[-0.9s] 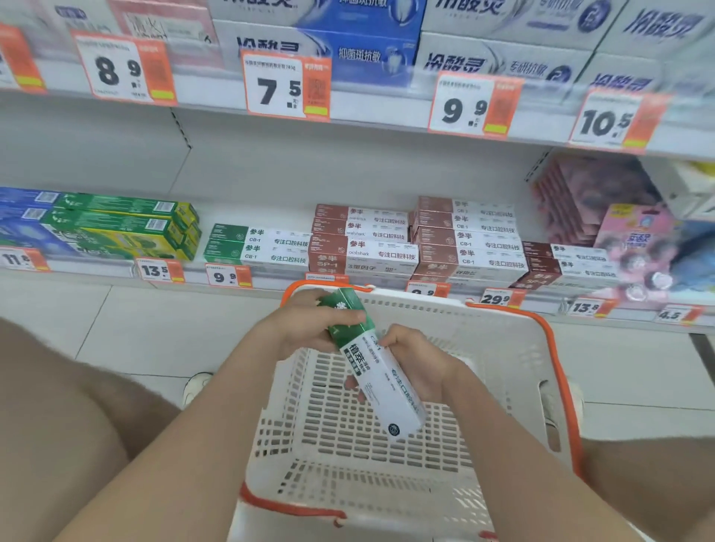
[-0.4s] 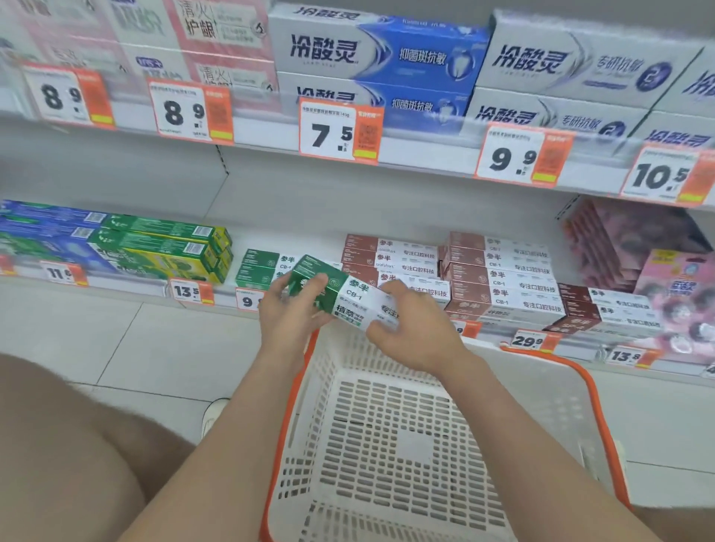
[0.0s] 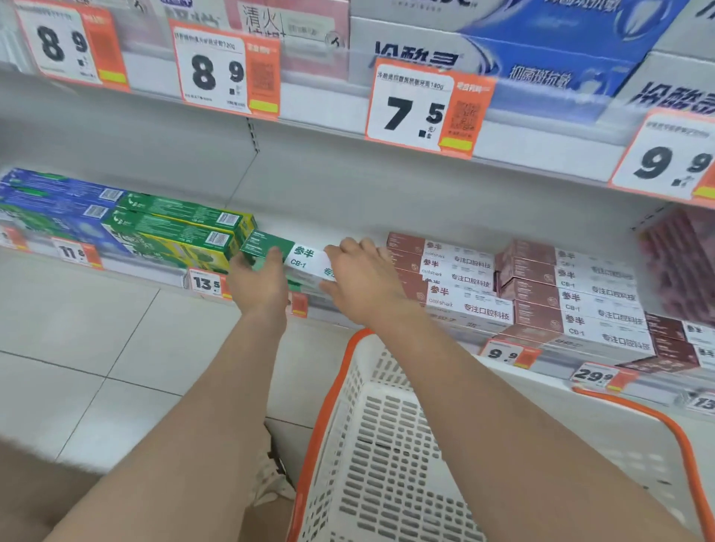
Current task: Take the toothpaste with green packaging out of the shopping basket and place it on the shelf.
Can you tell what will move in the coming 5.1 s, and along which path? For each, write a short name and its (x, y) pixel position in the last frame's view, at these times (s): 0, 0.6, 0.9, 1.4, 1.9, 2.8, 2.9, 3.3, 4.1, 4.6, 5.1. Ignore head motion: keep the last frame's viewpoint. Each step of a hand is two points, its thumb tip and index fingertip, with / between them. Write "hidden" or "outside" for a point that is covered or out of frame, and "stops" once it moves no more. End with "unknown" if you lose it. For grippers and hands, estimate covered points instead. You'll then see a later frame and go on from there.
left hand: (275, 242)/(251, 251) (287, 257)/(259, 265) (286, 259)/(272, 267) (286, 260)/(268, 260) (374, 284)/(391, 275) (386, 269)/(388, 271) (383, 273)/(385, 276) (400, 272)/(402, 278) (528, 331)/(531, 331) (542, 327)/(538, 332) (711, 217)/outside
right hand: (324, 277)/(332, 256) (362, 285)/(342, 261) (363, 289)/(342, 262) (356, 298)/(342, 257) (440, 321)/(433, 280) (461, 275)/(456, 273) (464, 275)/(458, 272) (470, 278)/(463, 268) (616, 347)/(616, 328) (630, 344)/(622, 323) outside

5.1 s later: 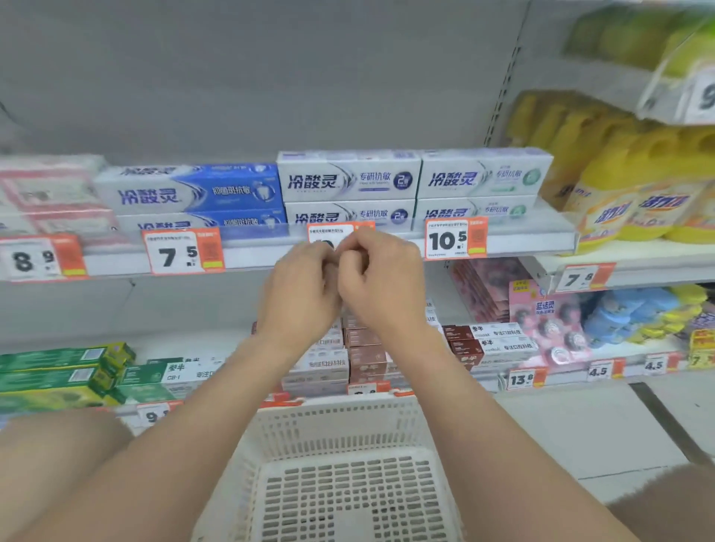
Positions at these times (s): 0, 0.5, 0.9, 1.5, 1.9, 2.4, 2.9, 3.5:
left hand: (332, 276)/(340, 275) (308, 181)/(293, 142) (297, 197)/(288, 155) (270, 212)/(247, 147) (185, 212)/(182, 169) (177, 208)/(177, 169) (23, 217)/(4, 158) (32, 212)/(3, 153)
right hand: (357, 253)/(341, 256) (361, 189)/(360, 141) (356, 201)/(349, 156) (331, 193)/(318, 153) (225, 191)/(202, 165) (225, 212)/(204, 173) (86, 190)/(84, 163) (88, 197)/(82, 158)

